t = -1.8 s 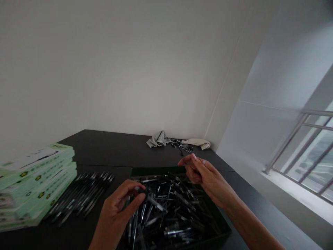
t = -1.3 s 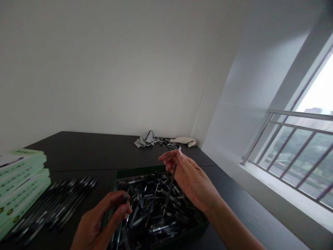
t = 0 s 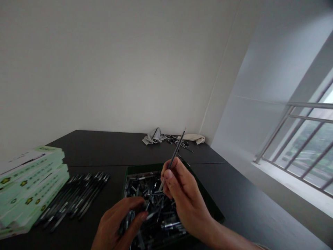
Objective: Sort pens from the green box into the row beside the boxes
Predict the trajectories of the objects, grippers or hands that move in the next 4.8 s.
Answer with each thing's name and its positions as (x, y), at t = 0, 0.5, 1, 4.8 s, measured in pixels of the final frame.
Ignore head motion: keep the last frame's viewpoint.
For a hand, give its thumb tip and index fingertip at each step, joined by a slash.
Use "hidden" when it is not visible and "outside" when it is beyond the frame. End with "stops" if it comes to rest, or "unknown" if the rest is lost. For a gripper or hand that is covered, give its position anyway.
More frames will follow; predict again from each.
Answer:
thin ink refill: (173, 160) (162, 172) (154, 180) hidden
right hand: (168, 170)/(162, 178) (153, 192)/(148, 197) (145, 206)/(142, 207) (131, 226)/(128, 220)

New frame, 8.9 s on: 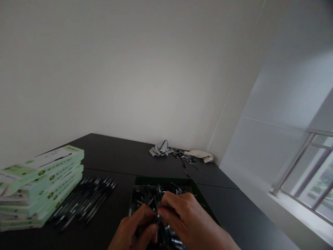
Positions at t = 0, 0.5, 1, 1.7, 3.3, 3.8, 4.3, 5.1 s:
black pen barrel: (148, 224) hidden hidden (144, 225) hidden hidden (107, 193) (127, 203)
silver pen tip: (158, 217) (159, 224) (159, 218) (155, 218) hidden hidden (108, 181) (134, 193)
right hand: (160, 212)/(161, 219) (160, 220)/(166, 235) (160, 216)/(166, 230) (158, 218)/(171, 233) (167, 224)/(164, 217) (139, 218)/(134, 213) (138, 218)/(136, 216) (159, 191)/(160, 190)

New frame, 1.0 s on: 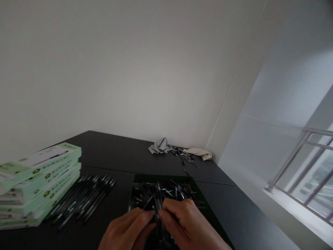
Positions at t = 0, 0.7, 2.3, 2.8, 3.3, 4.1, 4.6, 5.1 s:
black pen barrel: hidden (144, 223) hidden hidden (105, 191) (125, 201) (138, 207) (138, 208)
silver pen tip: (158, 216) (154, 216) hidden hidden (106, 179) (133, 191) (149, 198) (149, 198)
right hand: (160, 214)/(166, 228) (158, 216)/(171, 232) (166, 221)/(163, 214) (138, 214)/(133, 210) (137, 215)/(135, 213) (159, 189)/(160, 188) (153, 199)/(153, 194) (155, 193)/(154, 189)

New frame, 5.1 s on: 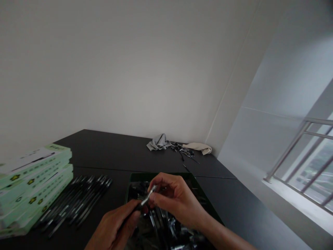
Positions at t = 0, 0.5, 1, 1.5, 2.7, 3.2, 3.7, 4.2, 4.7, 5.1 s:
black pen barrel: (131, 214) (131, 215) (131, 215) (109, 194) (96, 185) stops
silver pen tip: (144, 202) (144, 203) (144, 204) (117, 180) (99, 175) stops
clear pen cap: (152, 190) (152, 198) (160, 198) hidden hidden hidden hidden hidden hidden hidden
right hand: (149, 198)/(148, 194) (150, 205)/(151, 200) (160, 207)/(159, 199) (160, 201)/(155, 198) (138, 209)/(136, 207) (128, 227)/(132, 213) (130, 223)/(132, 211) (134, 210)/(136, 208) (134, 199)/(135, 194) (134, 198)/(134, 192)

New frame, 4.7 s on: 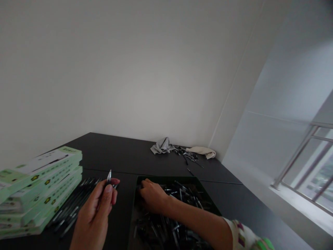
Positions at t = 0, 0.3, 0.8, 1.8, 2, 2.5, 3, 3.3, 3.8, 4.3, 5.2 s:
black pen barrel: (107, 185) (108, 185) (109, 185) hidden hidden hidden hidden (139, 213) (139, 201) (142, 199) (119, 197)
pen cap with black clip: hidden hidden hidden (173, 200) (172, 203) (171, 210) (160, 206) (152, 203) (147, 190) (147, 190) (125, 188)
right hand: (140, 202)/(141, 197) (141, 200)/(140, 195) (139, 198)/(140, 197) (173, 207)/(166, 202) (171, 211)/(163, 207) (170, 217)/(162, 214) (158, 214)/(155, 220) (154, 198)/(159, 212) (155, 192)/(148, 181) (153, 206)/(150, 174) (127, 231)/(122, 225)

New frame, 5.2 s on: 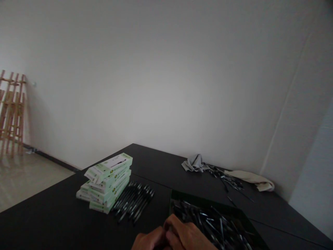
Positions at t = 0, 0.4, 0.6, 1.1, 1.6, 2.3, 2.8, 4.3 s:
right hand: (168, 235)/(162, 228) (193, 219)/(184, 203) (198, 237)/(187, 221) outside/(210, 231) outside/(195, 207) (185, 249)/(178, 235) (221, 235)/(221, 234) (185, 223)/(183, 220)

